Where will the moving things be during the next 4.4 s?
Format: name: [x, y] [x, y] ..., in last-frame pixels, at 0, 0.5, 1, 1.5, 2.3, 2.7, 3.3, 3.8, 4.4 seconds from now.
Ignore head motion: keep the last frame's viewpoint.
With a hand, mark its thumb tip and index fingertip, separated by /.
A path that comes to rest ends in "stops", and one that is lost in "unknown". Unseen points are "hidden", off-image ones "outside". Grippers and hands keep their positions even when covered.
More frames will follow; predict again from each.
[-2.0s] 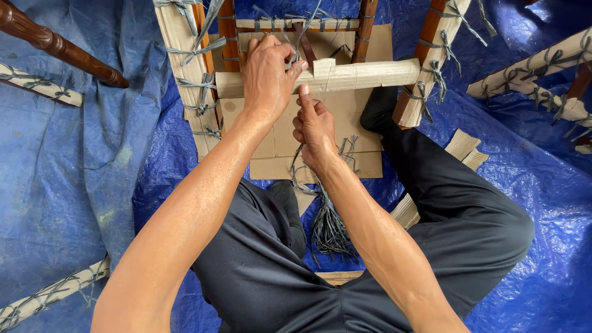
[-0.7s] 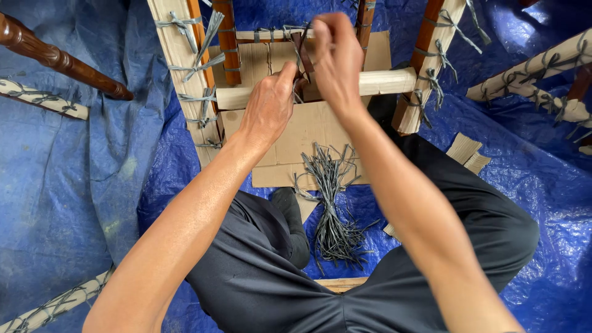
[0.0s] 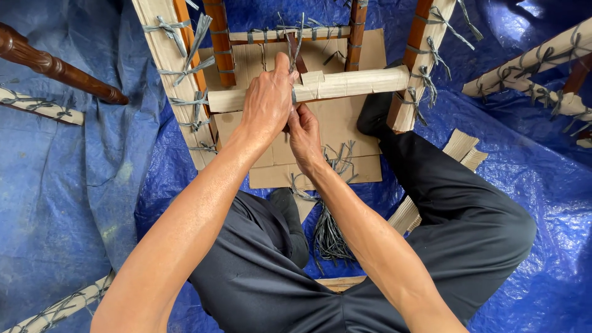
gray plastic string: [293, 88] [294, 93] [300, 91] [303, 82] [306, 89] [305, 91] [294, 91] stops
left hand: [296, 73]/[283, 72] [291, 67]/[282, 71] [301, 94]/[295, 93] [279, 70]/[298, 59] [305, 70]/[289, 80] [304, 75]/[295, 82] [289, 63]/[282, 72] stops
right hand: [291, 107]/[282, 108] [303, 116]/[306, 116] [299, 81]/[299, 81] [299, 83]/[292, 86] [299, 88]/[304, 84] [299, 90]/[306, 87] [290, 128]/[298, 129] [312, 104]/[297, 90] [295, 99]/[294, 94]

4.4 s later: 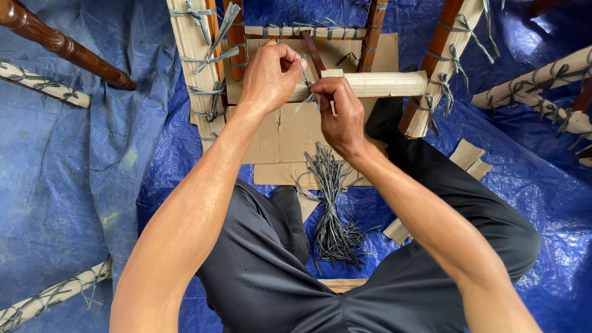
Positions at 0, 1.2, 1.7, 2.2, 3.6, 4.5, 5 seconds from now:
bundle of gray plastic strings: [331, 205] [331, 205] [331, 205] [331, 205] [331, 205] [331, 203] [334, 187]
left hand: [303, 61]/[295, 67] [298, 86]/[297, 72] [291, 64]/[295, 57] [307, 83]/[306, 58] [303, 73]/[294, 71] [302, 68]/[298, 63] [327, 131]/[321, 129]
right hand: [312, 97]/[311, 93] [305, 73]/[305, 79] [307, 81]/[307, 86] [315, 85]/[313, 78] [314, 90]/[319, 87] [326, 194]/[342, 193] [327, 188]/[333, 189]

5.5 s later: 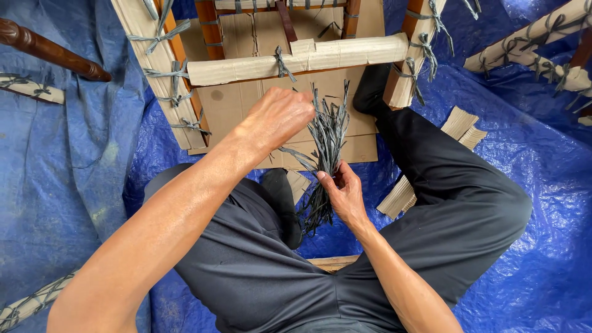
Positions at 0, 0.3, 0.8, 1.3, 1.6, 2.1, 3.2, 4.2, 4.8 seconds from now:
bundle of gray plastic strings: [327, 166] [328, 176] [309, 192] stops
gray plastic string: [313, 116] [312, 113] [307, 131] [267, 108] [265, 85] [253, 85] [251, 31] [257, 62] [253, 40]
left hand: [294, 115]/[293, 115] [298, 94]/[295, 93] [290, 103]/[287, 96] [261, 49]/[241, 71] [261, 51]/[252, 58] [247, 39]/[239, 44] [249, 49]/[245, 46] [255, 62]/[246, 59] [246, 50]/[244, 38]
right hand: [319, 174]/[323, 170] [323, 182]/[333, 176] [307, 155]/[300, 157] [265, 91]/[255, 101] [256, 81]/[247, 92] [250, 98]/[248, 114] outside/[289, 8] [262, 71]/[269, 73] [255, 56]/[255, 50]

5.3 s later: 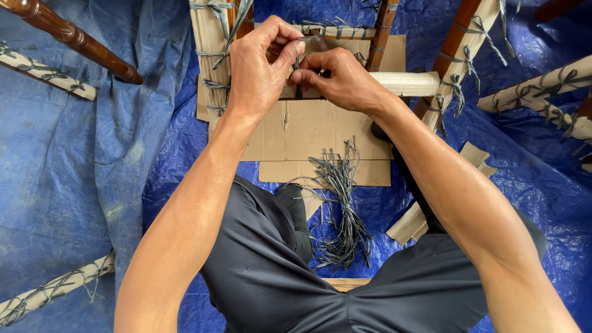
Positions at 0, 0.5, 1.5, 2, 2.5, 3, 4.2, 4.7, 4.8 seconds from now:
gray plastic string: [299, 63] [291, 66] [295, 83] [300, 85] [297, 77] [301, 78] [304, 89] stops
left hand: [302, 39]/[297, 38] [300, 74]/[284, 59] [295, 86]/[295, 78] [286, 113]/[282, 115] [299, 69]/[287, 75] [302, 83]/[289, 83] [291, 69]/[297, 64] [288, 71]/[278, 71] [287, 69]/[276, 70]
right hand: [294, 77]/[298, 84] [302, 57]/[302, 74] [314, 82]/[310, 73] [312, 55]/[316, 56] [301, 71]/[303, 72] [299, 72]/[305, 80] [311, 74]/[311, 68] [309, 92]/[313, 86] [311, 104]/[313, 98]

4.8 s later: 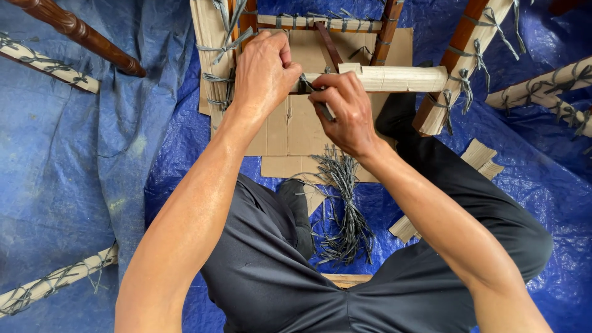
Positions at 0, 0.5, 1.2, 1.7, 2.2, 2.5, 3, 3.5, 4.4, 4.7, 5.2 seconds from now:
bundle of gray plastic strings: [349, 201] [349, 201] [339, 199] [335, 210] [345, 214] [346, 217] [309, 216] stops
gray plastic string: hidden hidden hidden [303, 176] [305, 178] [306, 175] [313, 160] [270, 110] [262, 101] [250, 90] [255, 62]
left hand: [291, 65]/[280, 66] [292, 61]/[289, 51] [294, 169]/[295, 156] [283, 173]/[285, 165] [279, 160]/[277, 157] [277, 159]/[276, 156] [265, 136]/[264, 121] [261, 92]/[255, 80] [264, 79]/[258, 60] [246, 84]/[245, 79] [255, 93]/[260, 81]
right hand: [315, 101]/[317, 96] [351, 176]/[366, 173] [333, 199]/[340, 195] [334, 204]/[340, 199] [349, 203]/[347, 203] [349, 206]/[361, 189] [318, 167]/[309, 179] [270, 98]/[264, 98] [262, 130]/[258, 127] [260, 79]/[269, 94] [285, 9]/[281, 15]

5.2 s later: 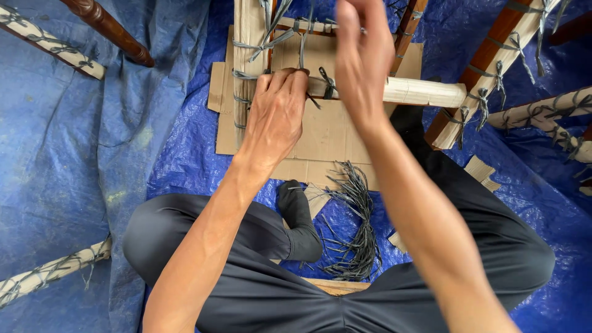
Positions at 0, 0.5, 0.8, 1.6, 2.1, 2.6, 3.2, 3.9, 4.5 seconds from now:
gray plastic string: [303, 65] [309, 92] [306, 97] [310, 97] [310, 77] [308, 82] [310, 89] [304, 89] [306, 78]
left hand: [298, 96]/[305, 84] [308, 89]/[307, 86] [308, 98]/[306, 87] [308, 109]/[302, 111] [294, 103]/[287, 78] [294, 71]/[292, 57] [304, 89]/[306, 76] [292, 125]/[289, 128] [307, 68]/[302, 77]
right hand: [347, 15]/[337, 21] [294, 97]/[297, 88] [295, 125]/[291, 120] [336, 98]/[323, 83] [309, 69]/[309, 69] [311, 87]/[311, 92] [318, 92]/[320, 81] [310, 56]/[314, 57] [308, 83]/[310, 79]

